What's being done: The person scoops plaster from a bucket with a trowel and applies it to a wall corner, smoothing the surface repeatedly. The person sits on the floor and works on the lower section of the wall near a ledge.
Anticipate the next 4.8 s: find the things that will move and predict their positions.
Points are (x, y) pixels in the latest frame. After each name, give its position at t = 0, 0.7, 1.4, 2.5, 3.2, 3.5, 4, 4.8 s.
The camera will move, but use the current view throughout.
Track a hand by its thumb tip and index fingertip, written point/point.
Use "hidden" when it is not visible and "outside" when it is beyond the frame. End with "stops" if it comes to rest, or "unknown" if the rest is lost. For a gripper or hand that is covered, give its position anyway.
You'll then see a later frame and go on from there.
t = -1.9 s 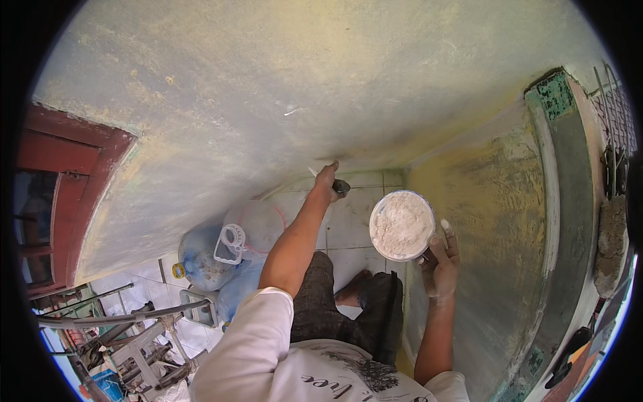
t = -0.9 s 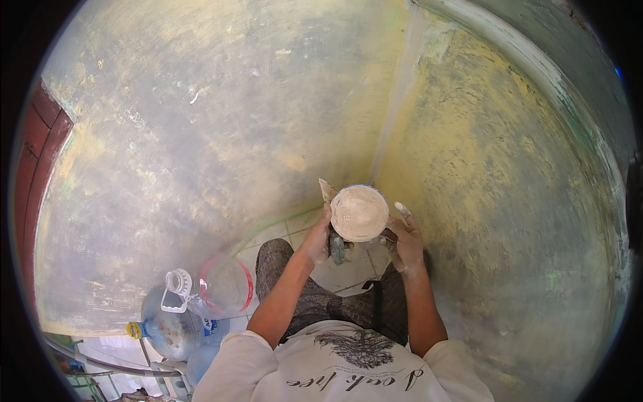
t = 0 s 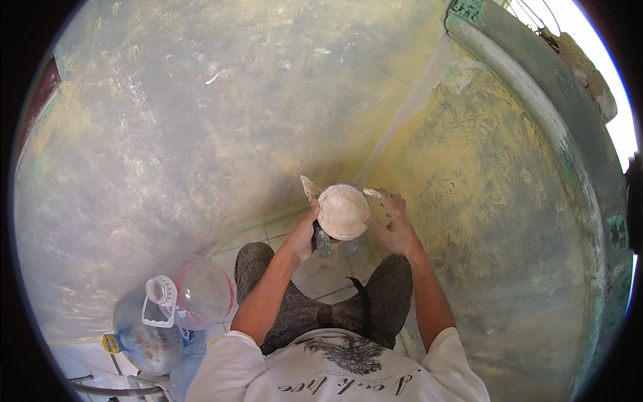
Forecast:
putty knife with dark green handle: (313, 200) (315, 199) (309, 208) (306, 208) (309, 209) (307, 209) (306, 209) (306, 214)
left hand: (313, 199)/(332, 203) (318, 200)/(334, 207) (312, 206)/(329, 209) (310, 209)/(327, 210) (311, 206)/(322, 211) (312, 207)/(324, 213) (310, 206)/(325, 209) (311, 211)/(326, 214)
right hand: (363, 219)/(369, 191) (337, 236)/(346, 195) (333, 249)/(337, 213) (339, 249)/(340, 204) (336, 251)/(334, 204) (336, 251)/(334, 207) (340, 247)/(346, 203) (344, 242)/(347, 199)

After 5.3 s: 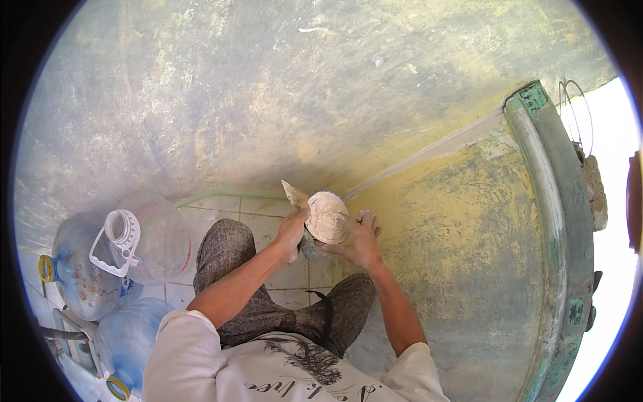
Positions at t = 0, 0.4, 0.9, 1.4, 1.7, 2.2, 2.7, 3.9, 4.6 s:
small round tub of plaster: (328, 218) (331, 217) (334, 216) (330, 215) (334, 218) (329, 219) (322, 212) (271, 249) (273, 246)
putty knife with dark green handle: (299, 206) (301, 202) (304, 201) (299, 201) (302, 200) (300, 202) (292, 197) (247, 239) (257, 215)
left hand: (305, 203)/(320, 212) (307, 203)/(319, 212) (312, 202)/(321, 212) (307, 202)/(315, 209) (310, 201)/(320, 212) (306, 204)/(315, 213) (300, 199)/(311, 205) (259, 239)/(257, 240) (262, 235)/(257, 220)
right hand: (323, 253)/(342, 218) (327, 246)/(345, 212) (331, 235)/(348, 205) (319, 247)/(338, 216) (337, 229)/(348, 207) (377, 193)/(374, 186) (472, 130)/(471, 120) (284, 247)/(298, 233) (284, 237)/(291, 226)

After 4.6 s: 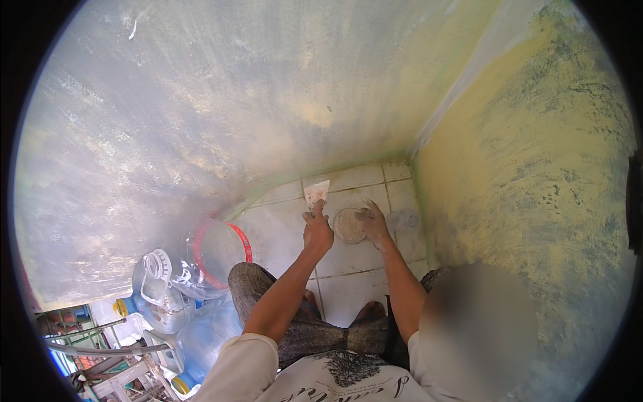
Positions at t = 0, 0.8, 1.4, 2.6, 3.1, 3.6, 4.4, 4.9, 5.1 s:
small round tub of plaster: (350, 225) hidden hidden (350, 225) (353, 224) (356, 225) (349, 198) (353, 212) (351, 200)
putty knife with dark green handle: (316, 198) (356, 177) (354, 170) (392, 222) (389, 226) (390, 225) (389, 207) (400, 200) (409, 190)
left hand: (327, 220)/(319, 204) (351, 214)/(343, 179) (347, 209)/(334, 172) (363, 247)/(326, 218) (358, 246)/(335, 212) (355, 247)/(343, 205) (339, 232)/(335, 175) (339, 249)/(334, 175) (345, 235)/(322, 154)
right hand: (356, 214)/(365, 198) (351, 197)/(360, 144) (356, 186)/(359, 157) (394, 232)/(384, 228) (389, 237)/(384, 225) (388, 237)/(384, 227) (380, 230)/(385, 203) (389, 213)/(386, 204) (395, 204)/(391, 201)

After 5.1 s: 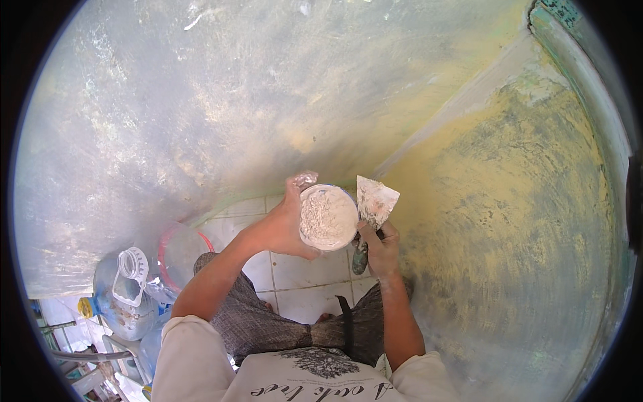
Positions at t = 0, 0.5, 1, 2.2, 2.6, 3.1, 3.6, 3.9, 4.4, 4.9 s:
small round tub of plaster: (328, 217) (317, 204) (315, 202) (311, 206) (315, 210) (309, 207) (308, 212) (309, 213) (313, 217) (320, 224)
putty knife with dark green handle: (373, 213) (367, 206) (373, 211) (372, 208) (355, 204) (320, 222) (334, 228) (328, 215) (333, 228) (328, 219)
left hand: (319, 246)/(306, 176) (267, 189)/(308, 174) (268, 187)/(308, 174) (272, 188)/(306, 166) (286, 195)/(313, 171) (273, 182)/(314, 165) (274, 187)/(310, 170) (274, 185)/(312, 171) (278, 187)/(315, 175) (285, 190)/(324, 180)
right hand: (361, 223)/(357, 221) (352, 222)/(352, 212) (364, 237)/(376, 204) (388, 212)/(395, 211) (378, 210)/(384, 209) (341, 253)/(320, 222) (351, 260)/(332, 231) (347, 248)/(328, 219) (349, 256)/(336, 229) (348, 248)/(331, 220)

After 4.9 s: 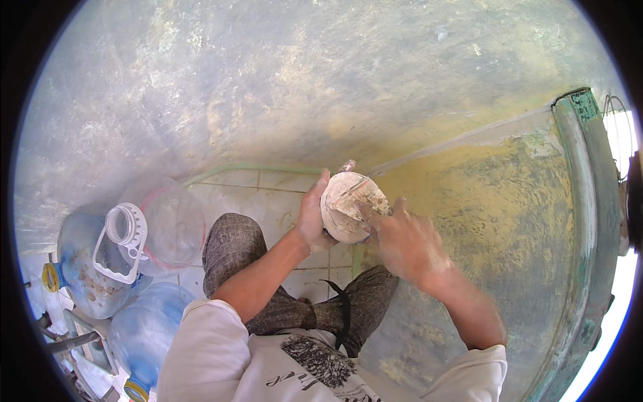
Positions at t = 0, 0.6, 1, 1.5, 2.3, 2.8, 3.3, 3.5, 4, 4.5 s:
small round tub of plaster: (350, 207) (347, 204) (350, 207) (347, 201) (347, 204) (348, 201) (349, 201) (352, 203) (353, 209) (373, 200)
putty knife with dark green handle: (366, 204) (363, 205) (367, 201) (366, 195) (366, 203) (397, 221) (389, 209) (380, 204) (371, 220) (431, 213)
left hand: (323, 168)/(357, 167) (320, 166)/(361, 174) (321, 168)/(361, 174) (314, 167)/(356, 165) (316, 168)/(357, 172) (315, 164)/(356, 167) (317, 165)/(353, 159) (323, 169)/(357, 164) (325, 172)/(358, 170) (343, 161)/(381, 163)
right hand: (382, 233)/(366, 206) (372, 233)/(362, 207) (379, 231)/(367, 203) (375, 216)/(370, 200) (373, 229)/(368, 214) (406, 227)/(394, 226) (397, 229)/(392, 210) (386, 228)/(380, 204) (380, 242)/(374, 222) (440, 227)/(426, 216)

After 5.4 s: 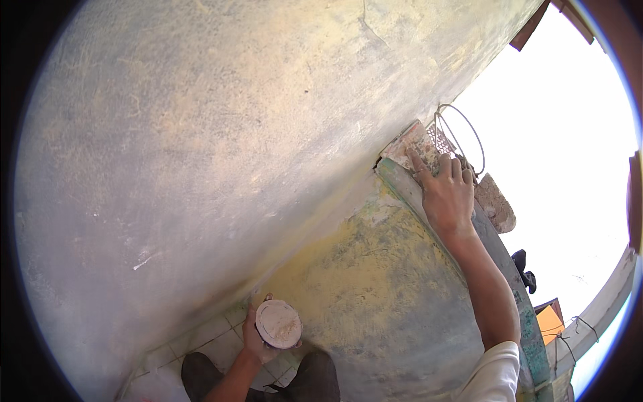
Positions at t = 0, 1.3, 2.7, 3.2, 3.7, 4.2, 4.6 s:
small round tub of plaster: (278, 324) (271, 328) (278, 329) (263, 330) (261, 327) (249, 326) (246, 330)
putty knife with dark green handle: (413, 153) (434, 159) (455, 156) (421, 166) (410, 186) (390, 213) (383, 200)
left hand: (247, 303)/(275, 299) (240, 308)/(267, 302) (248, 311)/(279, 308) (231, 309)/(264, 305) (228, 304)/(259, 301) (216, 308)/(244, 301) (212, 309)/(239, 301)
right hand: (438, 178)/(416, 150) (457, 194)/(438, 160) (463, 189)/(456, 156) (414, 201)/(424, 163) (398, 213)/(412, 180) (386, 225)/(385, 203) (379, 210)/(385, 189)

